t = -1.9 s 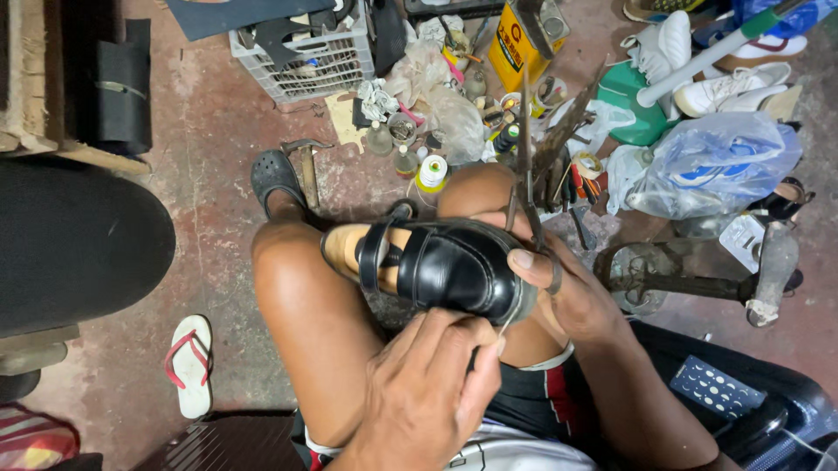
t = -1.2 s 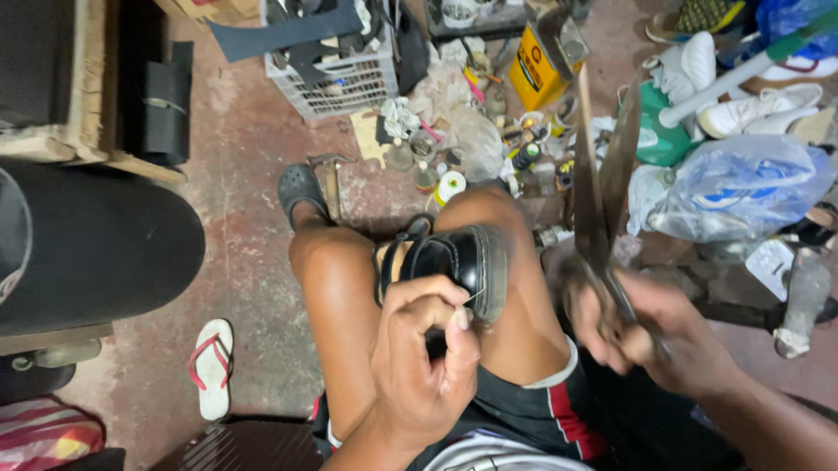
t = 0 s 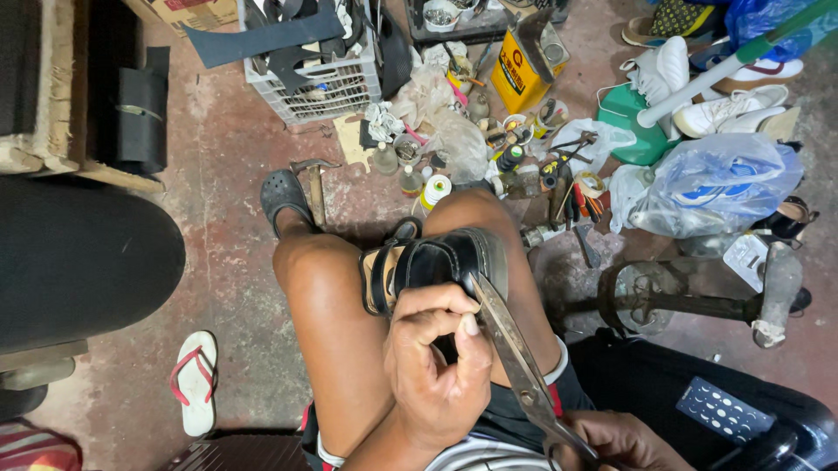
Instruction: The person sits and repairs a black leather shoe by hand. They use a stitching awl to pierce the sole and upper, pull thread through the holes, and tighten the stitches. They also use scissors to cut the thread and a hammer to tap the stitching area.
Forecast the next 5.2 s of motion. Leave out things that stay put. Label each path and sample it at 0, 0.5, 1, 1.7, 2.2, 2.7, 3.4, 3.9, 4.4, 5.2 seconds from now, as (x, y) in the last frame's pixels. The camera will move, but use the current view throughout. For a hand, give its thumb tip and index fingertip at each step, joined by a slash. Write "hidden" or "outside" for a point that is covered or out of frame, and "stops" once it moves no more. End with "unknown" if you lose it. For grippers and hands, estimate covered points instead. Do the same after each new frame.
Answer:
black leather buckle shoe: (439, 268) (441, 267) (470, 296) (418, 177) (435, 181) (429, 191) (399, 223) (419, 252) stops
large metal scissors: (526, 386) (608, 390) (599, 250) (586, 219) (575, 234) stops
wooden-handled stitching awl: hidden hidden hidden hidden hidden hidden hidden (584, 285) (561, 300) (543, 271)
left hand: (472, 317)/(454, 319) (483, 319)/(463, 319) (519, 350)/(496, 267) (450, 222)/(398, 130) (474, 217)/(427, 138) (463, 224)/(431, 142) (456, 268)/(433, 161) (482, 286)/(462, 194) (481, 288)/(467, 200) (480, 284)/(470, 199)
right hand: (601, 462)/outside (650, 441)/(614, 449) (604, 254)/(601, 272) (573, 225)/(589, 228) (565, 231)/(570, 238) (511, 258)/(510, 265) (560, 243)/(555, 249) (558, 276)/(552, 256) (544, 298)/(523, 267) (516, 274)/(523, 286)

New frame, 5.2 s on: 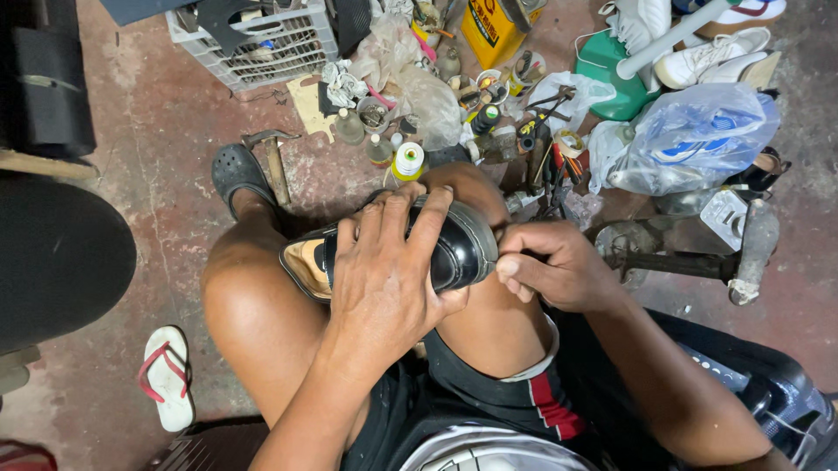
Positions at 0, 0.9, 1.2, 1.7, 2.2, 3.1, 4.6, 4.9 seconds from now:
black leather buckle shoe: (390, 251) (395, 248) (396, 251) (397, 248) (394, 253) (395, 255) (376, 240) (385, 238)
wooden-handled stitching awl: (526, 259) (551, 288) (539, 283) (536, 258) (784, 240) (540, 287) (519, 273) (510, 279)
left hand: (458, 280)/(440, 187) (461, 295)/(449, 197) (465, 294)/(451, 198) (462, 290)/(446, 198) (465, 295)/(462, 185) (467, 293)/(457, 206) (443, 295)/(457, 207) (436, 286)/(325, 186)
right hand: (497, 264)/(505, 276) (538, 293)/(511, 260) (543, 308)/(516, 259) (504, 263)/(517, 277) (703, 257)/(679, 232) (539, 302)/(522, 270) (463, 296)/(473, 226) (458, 304)/(472, 243)

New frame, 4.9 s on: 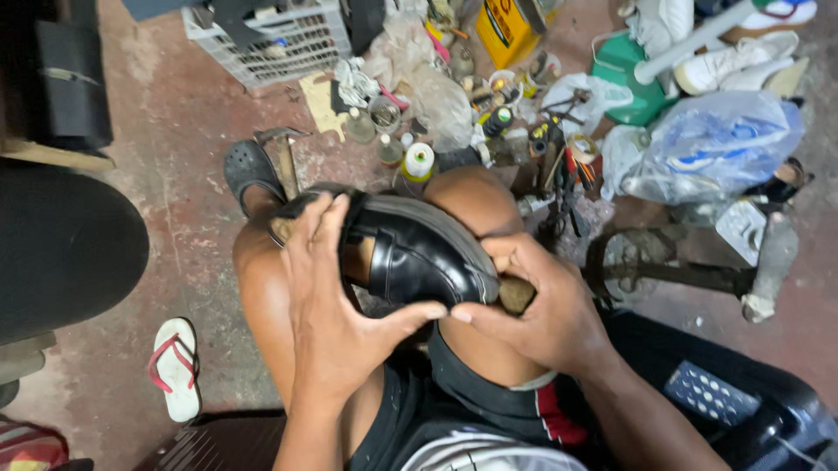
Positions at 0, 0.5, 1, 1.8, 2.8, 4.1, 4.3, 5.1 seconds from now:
black leather buckle shoe: (390, 249) (405, 268) (397, 269) (388, 272) (375, 281) stops
wooden-handled stitching awl: (515, 293) (530, 318) (560, 334) (547, 302) (538, 329) (542, 324) (537, 324) (533, 297)
left hand: (440, 299)/(333, 197) (394, 283)/(331, 216) (470, 325)/(422, 240) (473, 337)/(417, 232) (483, 353)/(413, 247) stops
right hand: (461, 316)/(477, 256) (477, 336)/(491, 273) (548, 332)/(534, 307) (513, 309)/(517, 318) (528, 328)/(512, 306) (539, 324)/(524, 306) (526, 328)/(504, 303) (509, 308)/(523, 320)

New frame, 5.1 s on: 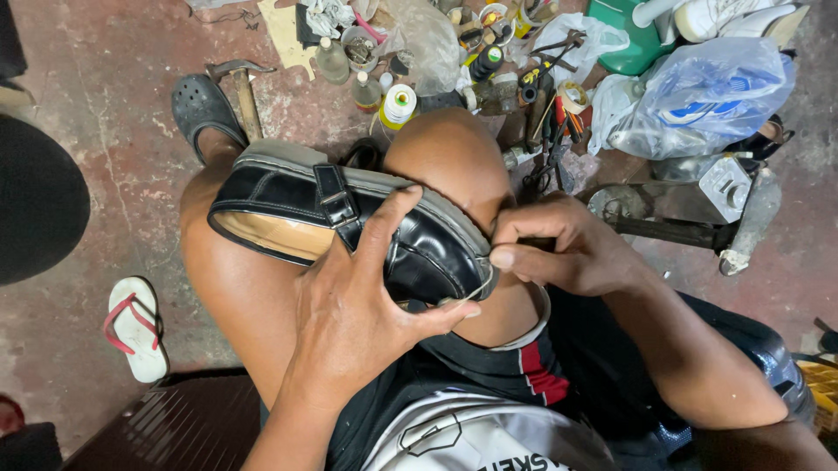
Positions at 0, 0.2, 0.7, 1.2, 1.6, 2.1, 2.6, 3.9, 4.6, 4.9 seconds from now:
wooden-handled stitching awl: (532, 246) (587, 237) (543, 277) (535, 274) (540, 245) (555, 271) (520, 286) (568, 228) (512, 297) (510, 293)
left hand: (477, 310)/(404, 186) (473, 308)/(403, 188) (469, 324)/(403, 202) (465, 321)/(402, 203) (466, 318)/(405, 196) (465, 327)/(416, 216) (459, 328)/(413, 224) (445, 322)/(406, 236) (451, 311)/(421, 241) (447, 309)/(418, 232)
right hand: (504, 258)/(519, 272) (592, 227)/(592, 253) (523, 278)/(504, 258) (506, 274)/(505, 258) (519, 246)/(525, 262) (527, 269)/(515, 253) (511, 288)/(487, 264) (552, 238)/(539, 211) (507, 302)/(481, 274) (491, 293)/(481, 277)

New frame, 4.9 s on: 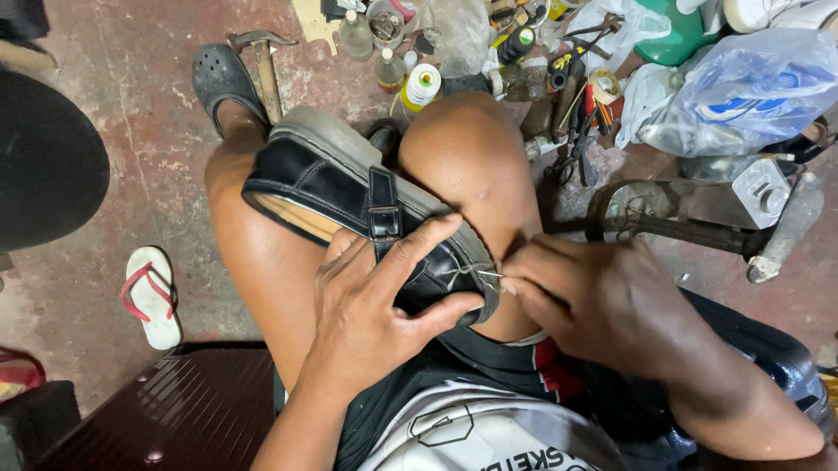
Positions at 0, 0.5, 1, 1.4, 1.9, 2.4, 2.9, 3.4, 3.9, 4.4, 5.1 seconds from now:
black leather buckle shoe: (371, 212) (378, 210) (445, 228) (397, 203) (375, 186) (355, 183) (342, 180) (329, 189) (328, 202) (335, 192) (366, 175)
wooden-handled stitching awl: (540, 289) (558, 268) (645, 254) (562, 293) (730, 256) (500, 284) (492, 295) (462, 280) (468, 268) (589, 268) (545, 195)
left hand: (473, 301)/(450, 220) (475, 299)/(444, 200) (495, 301)/(470, 200) (505, 331)/(419, 193) (443, 288)/(405, 196) (381, 231)/(346, 166) (399, 240)/(361, 156) (392, 250)/(354, 172) (391, 250)/(357, 185) (403, 238)/(371, 184) (433, 288)/(421, 266)
right hand: (519, 288)/(510, 270) (556, 275)/(549, 287) (667, 285)/(638, 284) (538, 306)/(547, 313) (758, 251)/(689, 255) (460, 289)/(471, 270) (474, 288)/(458, 262) (459, 292)/(445, 272) (434, 279)/(446, 275) (599, 265)/(582, 277) (542, 173)/(533, 168)

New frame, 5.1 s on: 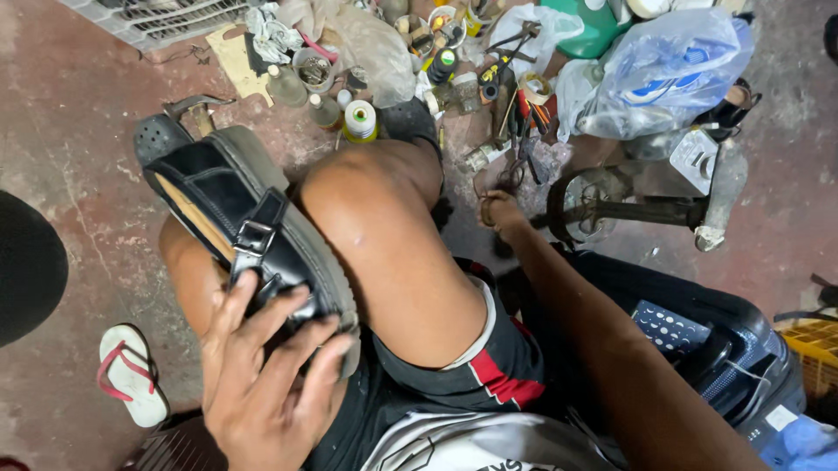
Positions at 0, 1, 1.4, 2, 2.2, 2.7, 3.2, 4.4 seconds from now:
black leather buckle shoe: (255, 242) (263, 233) (260, 215) (253, 233) (256, 232) (230, 234) (184, 260) (184, 255)
large metal scissors: (522, 160) (522, 160) (511, 160) (505, 161) (501, 164) (491, 132) (475, 301) (444, 357)
left hand: (345, 333)/(324, 316) (296, 321)/(277, 325) (334, 310)/(270, 294) (321, 347)/(270, 357) (325, 360)/(278, 357) (321, 345)/(265, 367) (297, 362)/(246, 377) (296, 372)/(246, 387)
right hand: (482, 185)/(474, 181) (492, 161)/(501, 157) (493, 166)/(492, 164) (489, 164)/(485, 159) (490, 168)/(490, 162) (492, 132)/(488, 157) (527, 382)/(478, 355) (469, 421)/(490, 428)

